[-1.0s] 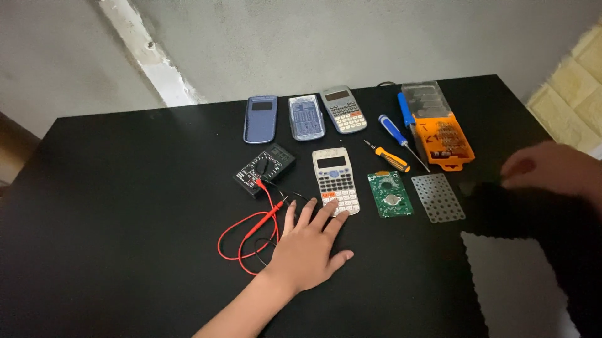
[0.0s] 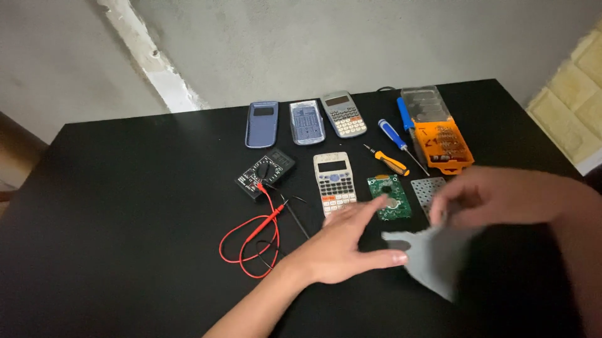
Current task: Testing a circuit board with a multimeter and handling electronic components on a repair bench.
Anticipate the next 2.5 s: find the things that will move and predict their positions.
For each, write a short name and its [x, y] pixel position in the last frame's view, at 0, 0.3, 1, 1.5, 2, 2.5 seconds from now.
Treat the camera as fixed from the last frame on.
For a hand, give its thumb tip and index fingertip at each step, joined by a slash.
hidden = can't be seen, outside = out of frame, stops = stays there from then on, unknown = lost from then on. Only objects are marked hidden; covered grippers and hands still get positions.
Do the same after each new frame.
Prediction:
gray cleaning cloth: [435, 255] [399, 190] [362, 154] [351, 154] [352, 152] [355, 150]
left hand: [400, 261]/[387, 198] [361, 169]/[369, 179] [335, 145]/[338, 144] [330, 144]/[329, 127] [334, 155]/[327, 133] [327, 133]/[328, 140]
right hand: [452, 225]/[442, 234] [419, 143]/[402, 128] [378, 140]/[383, 121] [369, 158]/[362, 124] [371, 159]/[365, 136] [381, 128]/[373, 132]

